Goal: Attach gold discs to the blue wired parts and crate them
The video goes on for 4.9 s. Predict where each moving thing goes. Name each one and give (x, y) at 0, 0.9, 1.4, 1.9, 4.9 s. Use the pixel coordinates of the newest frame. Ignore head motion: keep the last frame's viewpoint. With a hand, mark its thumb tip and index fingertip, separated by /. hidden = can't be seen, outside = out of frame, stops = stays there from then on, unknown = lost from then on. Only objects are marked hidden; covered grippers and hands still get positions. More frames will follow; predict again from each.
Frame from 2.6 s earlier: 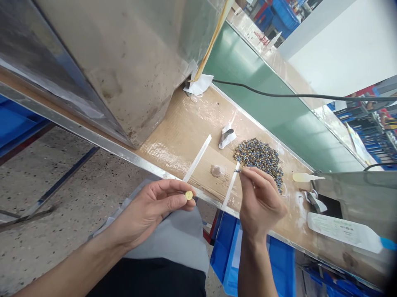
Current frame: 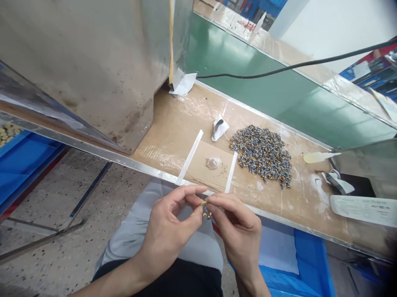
left hand: (205, 205)/(206, 190) (253, 244)/(240, 226) (238, 231)/(227, 219) (232, 227)/(224, 218) (135, 190)/(134, 185)
right hand: (210, 206)/(208, 203) (297, 226)/(293, 226) (286, 215)/(291, 216) (293, 220)/(296, 222) (225, 165)/(214, 161)

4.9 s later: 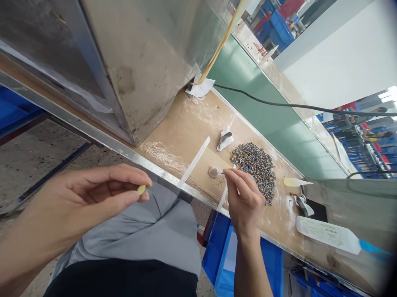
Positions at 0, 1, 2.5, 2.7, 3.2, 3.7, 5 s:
small gold disc: (141, 190) (156, 193) (216, 205) (215, 206) (216, 207) (216, 208) (216, 216)
small blue wired part: (221, 173) (228, 173) (222, 206) (221, 207) (220, 207) (219, 211) (217, 224)
left hand: (148, 191)/(144, 184) (156, 195)/(156, 187) (221, 212)/(220, 200) (220, 212)/(220, 201) (221, 212)/(220, 202) (222, 213)/(224, 207) (212, 218)/(212, 201)
right hand: (231, 178)/(222, 172) (234, 176)/(229, 171) (226, 211)/(228, 207) (225, 211)/(227, 208) (225, 213)/(228, 210) (218, 223)/(223, 220) (221, 221)/(225, 219)

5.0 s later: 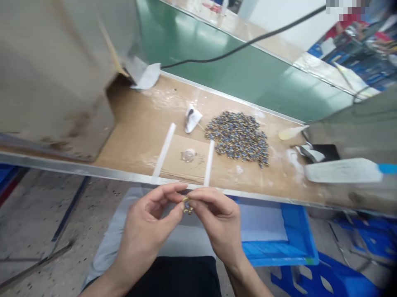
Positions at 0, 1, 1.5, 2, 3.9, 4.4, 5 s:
left hand: (185, 202)/(183, 187) (214, 218)/(206, 206) (207, 218)/(202, 206) (207, 211)/(204, 206) (1, 96)/(8, 96) unknown
right hand: (190, 203)/(188, 200) (272, 195)/(274, 196) (271, 193)/(275, 193) (318, 213)/(303, 205) unknown

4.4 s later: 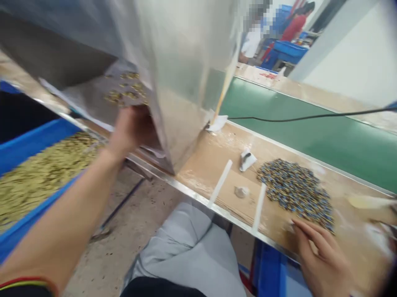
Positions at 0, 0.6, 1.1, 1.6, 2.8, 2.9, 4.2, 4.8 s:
small gold disc: hidden (213, 206) (218, 203) (218, 205) (219, 207) (220, 207) (236, 218) (237, 219)
small blue wired part: (292, 224) (282, 219) (256, 193) (246, 190) (251, 188) (250, 188) (242, 219) (241, 220)
right hand: (294, 229)/(292, 222) (287, 221)/(282, 217) (264, 197)/(258, 194) (254, 191)/(247, 189) (258, 188)/(252, 186) (259, 188)/(253, 186) (248, 224)/(245, 221) (250, 229)/(244, 225)

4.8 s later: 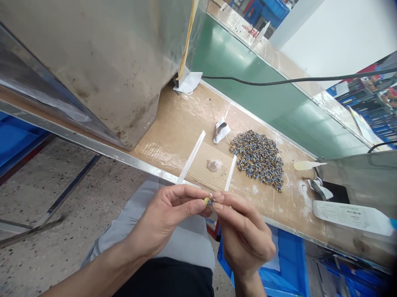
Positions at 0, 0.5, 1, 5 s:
small blue wired part: (211, 202) (209, 210) (212, 210) hidden
left hand: (210, 201)/(214, 198) (211, 206)/(213, 204) (211, 207)/(214, 195) (82, 77)/(77, 79)
right hand: (220, 209)/(214, 209) (211, 221)/(208, 222) (213, 224)/(211, 222) unknown

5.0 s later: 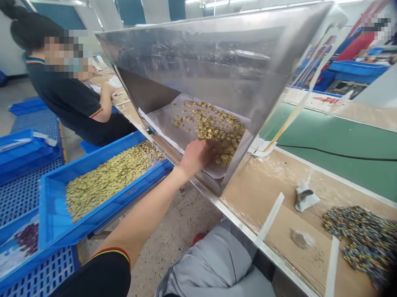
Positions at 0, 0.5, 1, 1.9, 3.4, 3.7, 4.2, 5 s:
small gold disc: hidden hidden (245, 235) (253, 241) (294, 259) (290, 255) (280, 244) (298, 267)
small blue wired part: hidden outside (323, 238) (323, 236) (315, 268) (328, 276) (327, 276) (315, 274)

